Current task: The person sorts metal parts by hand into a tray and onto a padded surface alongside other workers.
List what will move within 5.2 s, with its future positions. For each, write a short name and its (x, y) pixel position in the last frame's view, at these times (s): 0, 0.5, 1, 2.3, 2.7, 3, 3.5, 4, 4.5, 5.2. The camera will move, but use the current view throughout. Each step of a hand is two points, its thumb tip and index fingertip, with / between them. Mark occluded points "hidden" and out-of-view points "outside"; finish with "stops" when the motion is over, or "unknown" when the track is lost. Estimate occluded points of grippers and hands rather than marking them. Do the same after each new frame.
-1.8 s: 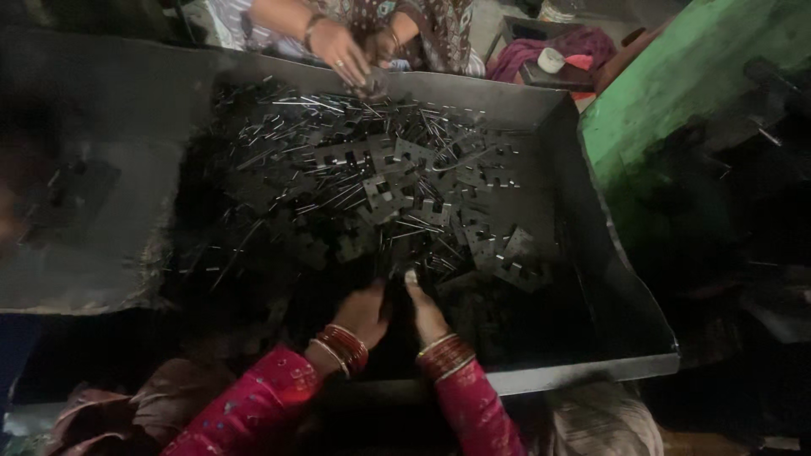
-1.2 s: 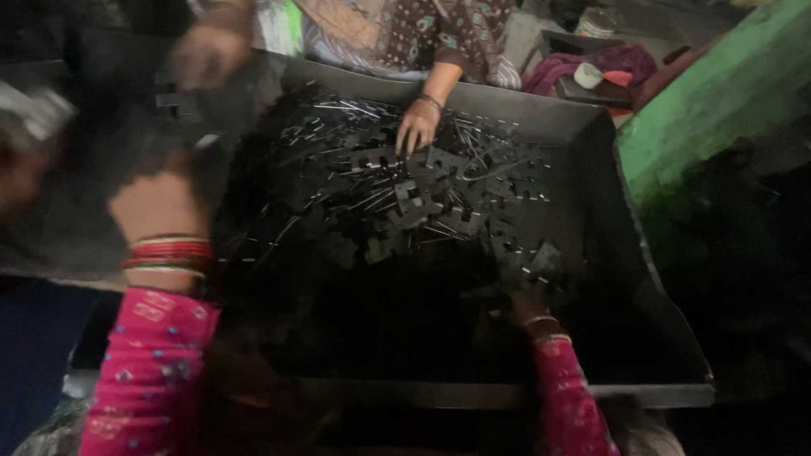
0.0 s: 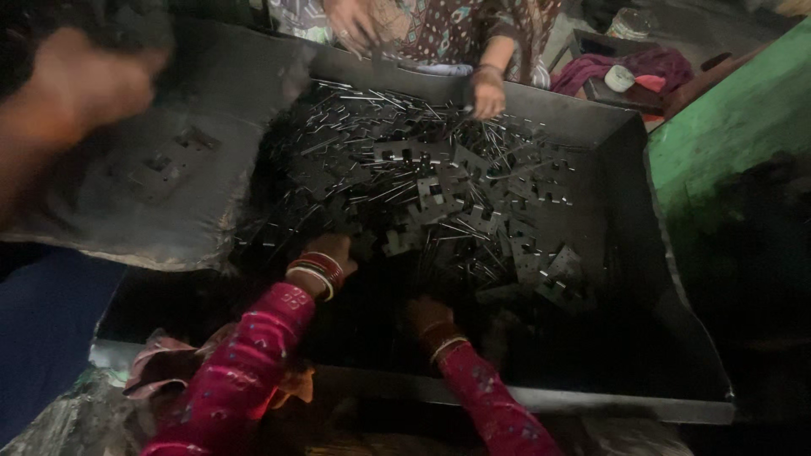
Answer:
notched metal hinge leaf: (516, 297) (504, 301) (437, 295) (182, 170) (182, 170) (182, 170) (182, 170) hidden hidden hidden
notched metal hinge leaf: hidden (356, 226) (414, 280) (170, 155) (170, 155) (170, 155) (170, 155) hidden hidden hidden
notched metal hinge leaf: hidden hidden hidden (576, 307) (393, 288) (416, 300) (488, 305) (411, 234) (317, 210) (162, 170)
notched metal hinge leaf: hidden hidden hidden hidden hidden hidden (388, 251) (402, 228) (308, 201) (151, 156)
left hand: (354, 262)/(345, 249) (358, 202)/(363, 202) (422, 287)/(416, 290) (342, 273)/(334, 262) (342, 260)/(338, 261) (328, 251)/(323, 250) (388, 240)/(395, 242) (395, 260)/(390, 247) (164, 174)/(157, 136) (351, 263)/(348, 268)
right hand: (413, 314)/(415, 313) (519, 280)/(503, 272) (447, 300)/(442, 287) (592, 290)/(578, 272) (394, 287)/(402, 286) (402, 311)/(411, 303) (502, 289)/(493, 283) (474, 317)/(483, 301) (485, 298)/(486, 291) (372, 317)/(369, 306)

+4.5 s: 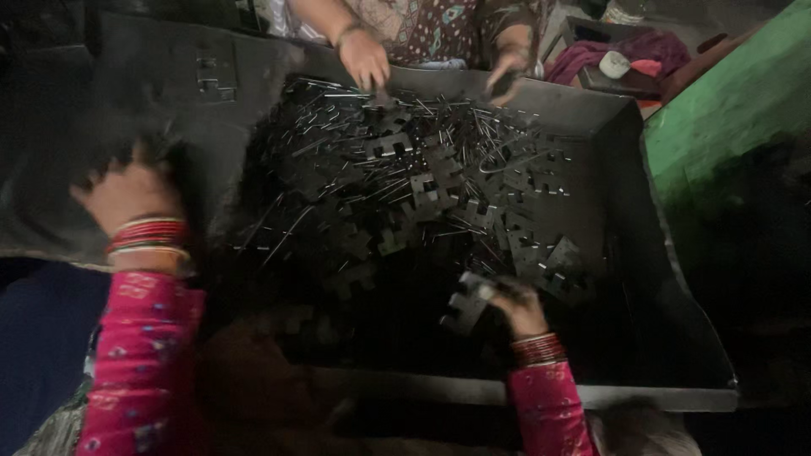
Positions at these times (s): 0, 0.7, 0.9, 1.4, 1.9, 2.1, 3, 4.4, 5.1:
notched metal hinge leaf: (310, 205) (149, 169) (149, 169) (149, 169) hidden hidden hidden hidden hidden
notched metal hinge leaf: (300, 196) (137, 155) (137, 155) (137, 155) hidden hidden hidden hidden hidden
notched metal hinge leaf: (468, 303) (467, 291) (467, 288) (467, 279) (458, 286) (430, 258) (153, 165) hidden hidden
notched metal hinge leaf: hidden hidden hidden (385, 235) (430, 277) (419, 246) (126, 158) hidden hidden
notched metal hinge leaf: hidden hidden hidden hidden hidden hidden (577, 295) (445, 279) (206, 133)
notched metal hinge leaf: hidden hidden hidden hidden hidden hidden hidden (425, 278) (194, 135)
left hand: (151, 173)/(142, 134) (348, 259)/(345, 264) (353, 261)/(351, 262) (383, 233)/(378, 224) (422, 279)/(424, 279) (410, 246)/(410, 232) (341, 258)/(333, 252) (440, 303)/(430, 280) (208, 181)/(190, 158)
right hand: (484, 290)/(485, 283) (371, 312)/(367, 301) (376, 302)/(375, 294) (464, 266)/(460, 253) (480, 301)/(471, 289) (499, 322)/(509, 299) (622, 288)/(586, 268) (460, 271)/(442, 271) (505, 326)/(504, 301)

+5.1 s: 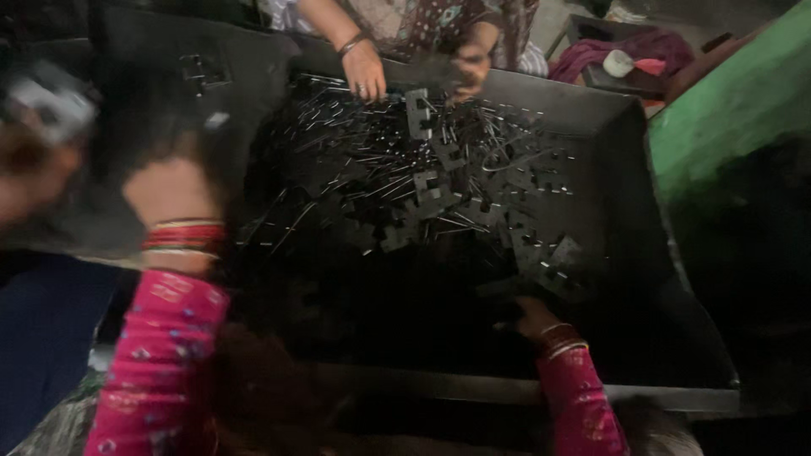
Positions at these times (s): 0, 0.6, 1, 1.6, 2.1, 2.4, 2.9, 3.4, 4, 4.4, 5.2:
notched metal hinge leaf: (203, 133) (152, 176) (152, 176) (152, 176) (152, 176) hidden hidden hidden hidden hidden hidden
notched metal hinge leaf: (190, 134) (133, 165) (133, 165) (133, 165) (133, 165) hidden hidden hidden hidden hidden hidden
notched metal hinge leaf: hidden (571, 295) (479, 292) (483, 293) (487, 294) (433, 270) (152, 150) (147, 178) stops
notched metal hinge leaf: hidden hidden (366, 246) (368, 218) (409, 248) (419, 261) (139, 150) (130, 166) stops
notched metal hinge leaf: hidden hidden hidden hidden hidden hidden hidden (503, 272) (545, 279) (472, 299) (458, 267)
notched metal hinge leaf: hidden hidden hidden hidden hidden hidden hidden hidden hidden (378, 247) (379, 225)
left hand: (204, 181)/(187, 157) (314, 269)/(311, 265) (367, 241)/(369, 233) (361, 223)/(362, 207) (405, 249)/(400, 234) (414, 280)/(416, 271) (146, 177)/(133, 157) (371, 314)/(365, 314) (386, 294)/(376, 286) (381, 242)/(378, 219) (377, 217)/(379, 202)
right hand: (500, 327)/(499, 302) (617, 281)/(576, 269) (471, 288)/(479, 298) (448, 311)/(455, 308) (500, 280)/(485, 272) (449, 282)/(439, 275) (493, 308)/(499, 282) (501, 276)/(501, 270) (553, 275)/(537, 269) (455, 300)/(471, 296) (466, 277)/(456, 259)

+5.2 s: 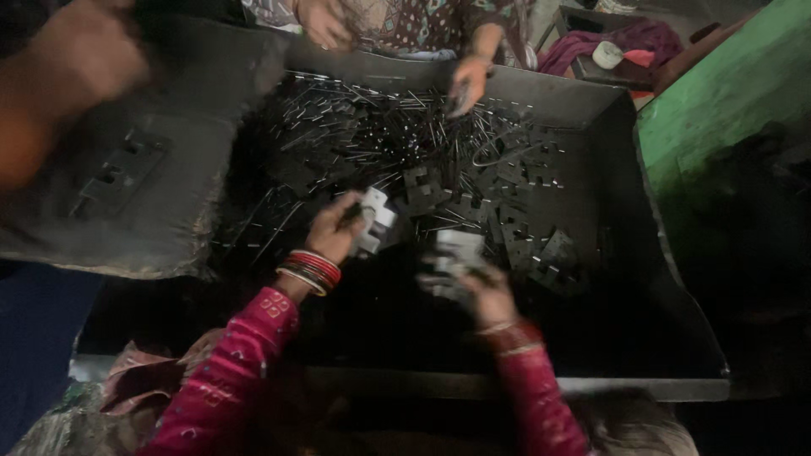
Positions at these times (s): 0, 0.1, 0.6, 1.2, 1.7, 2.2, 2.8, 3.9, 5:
notched metal hinge leaf: (452, 263) (423, 258) (432, 266) (443, 274) (209, 132) (141, 176) (141, 176) hidden hidden
notched metal hinge leaf: (371, 223) (358, 211) (361, 226) (418, 265) (196, 131) (121, 166) (121, 166) hidden hidden
notched metal hinge leaf: hidden hidden hidden hidden hidden hidden (541, 287) (443, 288) (135, 173)
notched metal hinge leaf: hidden hidden hidden hidden hidden hidden hidden (428, 290) (121, 160)
left hand: (369, 216)/(371, 200) (353, 208)/(355, 203) (359, 221)/(355, 211) (431, 284)/(417, 270) (206, 184)/(187, 193) (347, 257)/(345, 252) (341, 303)/(339, 293) (443, 312)/(434, 281) (350, 297)/(342, 289)
right hand: (460, 274)/(450, 256) (408, 269)/(406, 261) (365, 300)/(374, 296) (455, 263)/(436, 262) (492, 319)/(506, 309) (500, 320)/(500, 311) (573, 264)/(540, 258) (463, 281)/(444, 275) (509, 297)/(511, 284)

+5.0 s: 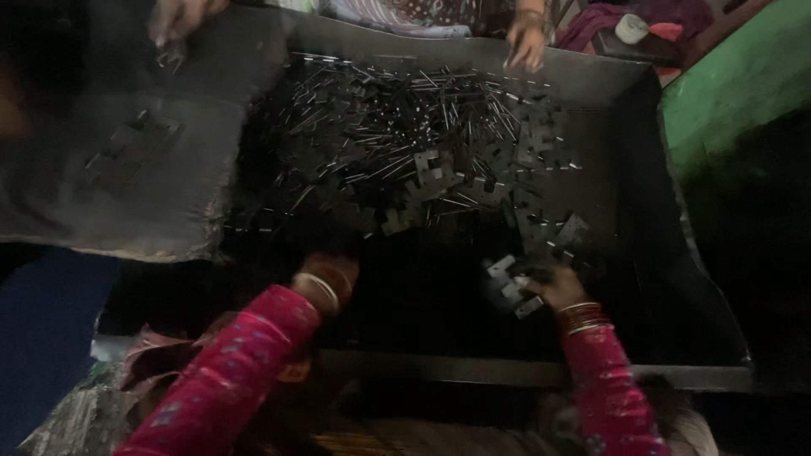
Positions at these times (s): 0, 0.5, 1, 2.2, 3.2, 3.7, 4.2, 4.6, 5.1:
notched metal hinge leaf: (513, 286) (533, 259) (534, 253) (269, 143) (142, 161) (142, 161) hidden hidden hidden
notched metal hinge leaf: hidden hidden (403, 236) (259, 138) (120, 146) (120, 146) hidden hidden hidden
notched metal hinge leaf: hidden hidden hidden hidden (493, 267) hidden hidden hidden (460, 268)
notched metal hinge leaf: hidden hidden hidden hidden hidden (390, 256) (385, 243) (385, 242) (424, 253)
left hand: (360, 282)/(351, 274) (345, 278)/(335, 271) (378, 221)/(390, 202) (275, 187)/(265, 151) (347, 297)/(338, 282) (381, 247)/(400, 230) (386, 235)/(386, 230) (390, 238)/(387, 228) (431, 265)/(427, 254)
right hand: (522, 283)/(524, 269) (529, 279)/(539, 255) (525, 241)/(534, 244) (468, 274)/(476, 264) (489, 271)/(482, 269) (426, 321)/(425, 313) (425, 316)/(429, 310) (427, 296)/(423, 277) (470, 255)/(450, 252)

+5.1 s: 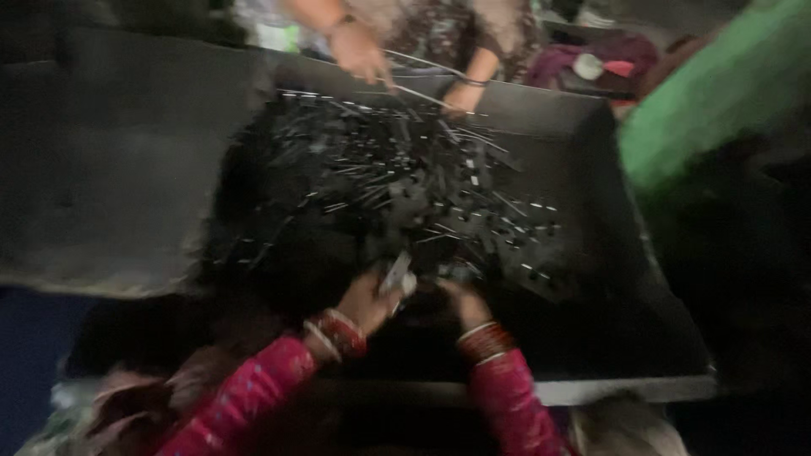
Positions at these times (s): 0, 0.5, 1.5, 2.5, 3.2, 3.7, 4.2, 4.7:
notched metal hinge leaf: (433, 289) (336, 210) (101, 199) hidden hidden hidden hidden hidden
notched metal hinge leaf: (397, 276) (327, 207) (81, 189) hidden hidden hidden hidden hidden
notched metal hinge leaf: hidden hidden (488, 277) (414, 275) (261, 234) (109, 194) stops
notched metal hinge leaf: hidden hidden hidden (378, 258) (236, 221) (87, 182) stops
notched metal hinge leaf: hidden hidden hidden hidden hidden (490, 246) (468, 255) (474, 254)
left hand: (404, 287)/(400, 277) (319, 241)/(324, 215) (344, 257)/(352, 243) (387, 279)/(378, 277) (141, 181)/(101, 152) (392, 269)/(390, 251) (406, 262)/(411, 249) (339, 258)/(337, 236)
right hand: (442, 275)/(422, 274) (487, 264)/(505, 271) (504, 257)/(486, 257) (424, 265)/(408, 269) (399, 261)/(398, 237) (515, 241)/(509, 240) (460, 255)/(467, 265) (455, 251)/(463, 253)

